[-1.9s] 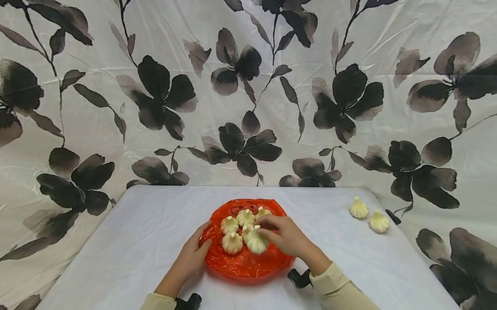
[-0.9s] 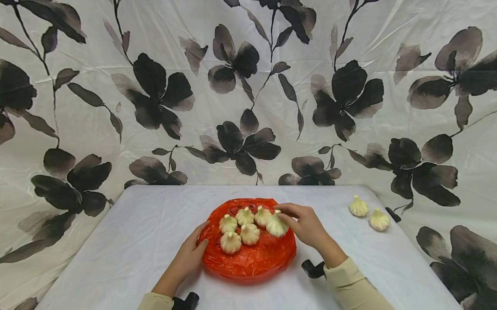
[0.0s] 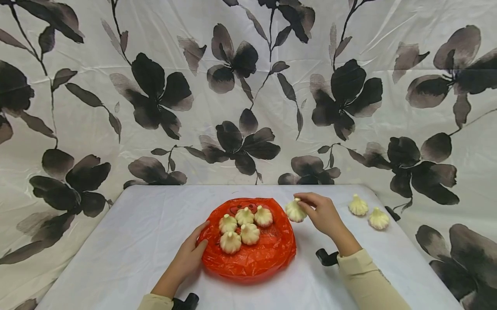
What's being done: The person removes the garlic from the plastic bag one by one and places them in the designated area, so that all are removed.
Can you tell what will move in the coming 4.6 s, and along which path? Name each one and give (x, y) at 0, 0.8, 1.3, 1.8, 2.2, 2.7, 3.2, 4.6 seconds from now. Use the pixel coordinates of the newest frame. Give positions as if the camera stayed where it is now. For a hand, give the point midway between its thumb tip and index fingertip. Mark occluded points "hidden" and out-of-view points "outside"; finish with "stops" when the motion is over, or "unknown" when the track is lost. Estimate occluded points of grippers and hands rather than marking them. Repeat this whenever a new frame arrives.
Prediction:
white garlic bulb: (296, 211) (312, 206) (320, 201) (326, 198) (330, 197) (333, 199) (337, 202) (339, 203)
right hand: (288, 199) (305, 193) (314, 189) (321, 185) (325, 186) (329, 188) (333, 191) (334, 192)

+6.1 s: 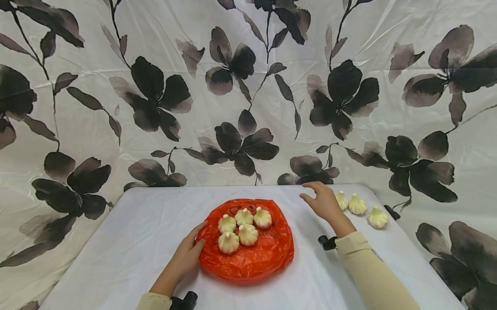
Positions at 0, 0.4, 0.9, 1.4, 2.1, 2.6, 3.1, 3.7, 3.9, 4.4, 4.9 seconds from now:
white garlic bulb: (248, 235) (248, 235) (248, 235) (248, 235) (248, 235) (248, 235) (248, 236) (249, 237) (249, 236) (250, 230) (257, 221)
right hand: (294, 190) (280, 193) (263, 196) (250, 201) (238, 217) (235, 225) (234, 229) (234, 229) (235, 228) (238, 221) (246, 213)

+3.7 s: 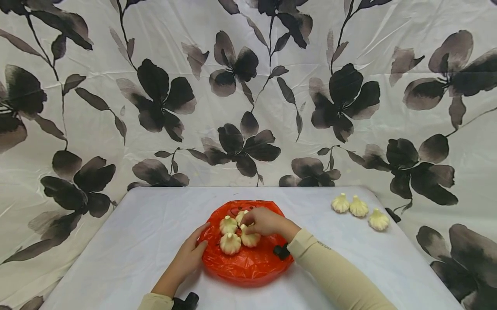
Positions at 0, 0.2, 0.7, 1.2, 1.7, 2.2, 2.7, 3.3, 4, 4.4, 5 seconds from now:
white garlic bulb: (250, 237) (250, 236) (251, 230) (258, 221) (265, 217) (276, 211) (289, 208) (307, 207) (325, 206) (332, 207) (342, 210)
right hand: (236, 228) (236, 227) (239, 221) (247, 212) (255, 207) (267, 202) (280, 199) (297, 198) (316, 196) (323, 197) (333, 200)

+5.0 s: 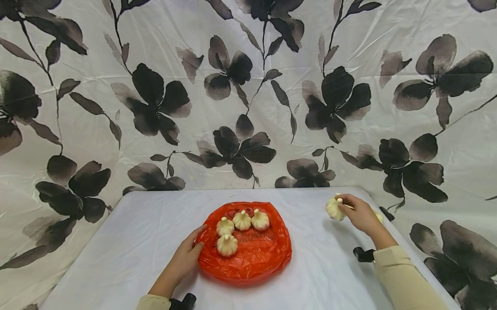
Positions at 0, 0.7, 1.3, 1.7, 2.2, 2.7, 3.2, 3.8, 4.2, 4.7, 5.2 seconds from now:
white garlic bulb: (336, 209) (343, 214) (347, 218) stops
right hand: (328, 200) (336, 205) (339, 208) (338, 208) (338, 203) (325, 195) (309, 190) (287, 190) (272, 192) (255, 197) (242, 201)

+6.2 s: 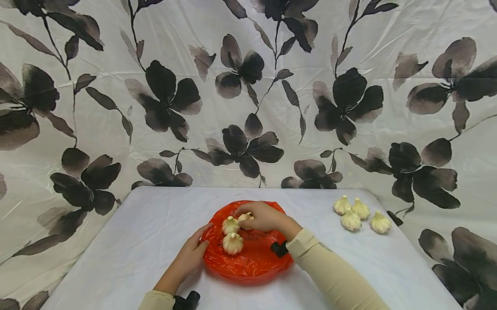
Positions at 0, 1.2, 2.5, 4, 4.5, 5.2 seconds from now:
white garlic bulb: (233, 244) (233, 246) (247, 226) (290, 211) (307, 211) (331, 213)
right hand: (230, 220) (225, 239) (235, 219) (281, 203) (298, 202) (321, 203)

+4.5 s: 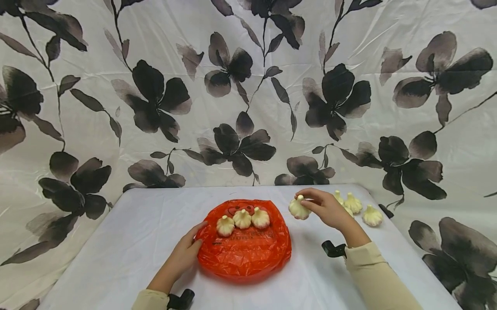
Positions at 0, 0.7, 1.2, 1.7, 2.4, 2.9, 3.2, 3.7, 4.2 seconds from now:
white garlic bulb: (300, 208) (323, 209) (337, 213) (350, 219) (360, 223) (362, 227) (362, 228) (361, 229) (359, 227)
right hand: (290, 199) (313, 199) (328, 203) (341, 206) (350, 211) (352, 217) stops

